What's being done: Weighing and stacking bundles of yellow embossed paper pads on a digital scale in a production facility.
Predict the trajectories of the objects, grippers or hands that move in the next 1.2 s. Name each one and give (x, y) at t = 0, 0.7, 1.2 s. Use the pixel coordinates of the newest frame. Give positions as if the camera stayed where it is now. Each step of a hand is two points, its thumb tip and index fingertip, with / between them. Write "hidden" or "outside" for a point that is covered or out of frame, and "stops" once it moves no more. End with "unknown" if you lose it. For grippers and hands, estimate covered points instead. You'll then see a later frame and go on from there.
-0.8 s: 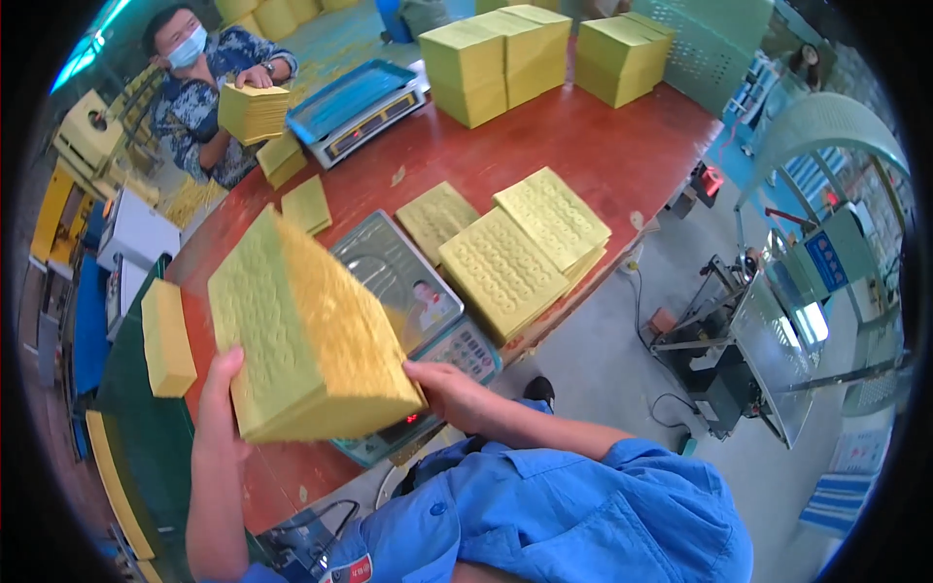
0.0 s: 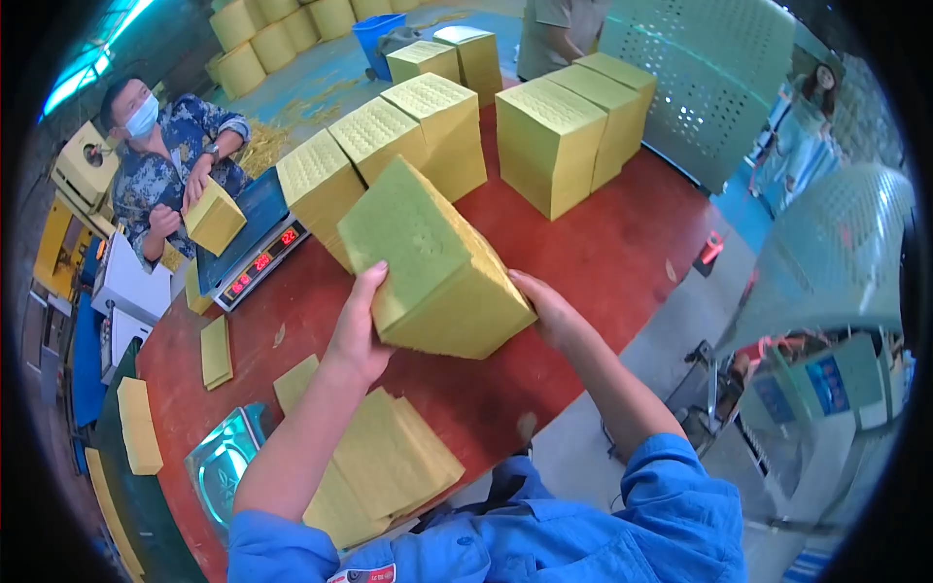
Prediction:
thick stack of yellow embossed paper pads: (430, 267) (493, 171) (435, 204)
left hand: (377, 263)/(404, 258) (480, 150)/(486, 156) (451, 291)/(420, 260)
right hand: (509, 272)/(491, 272) (537, 231)/(548, 211) (488, 308)/(480, 273)

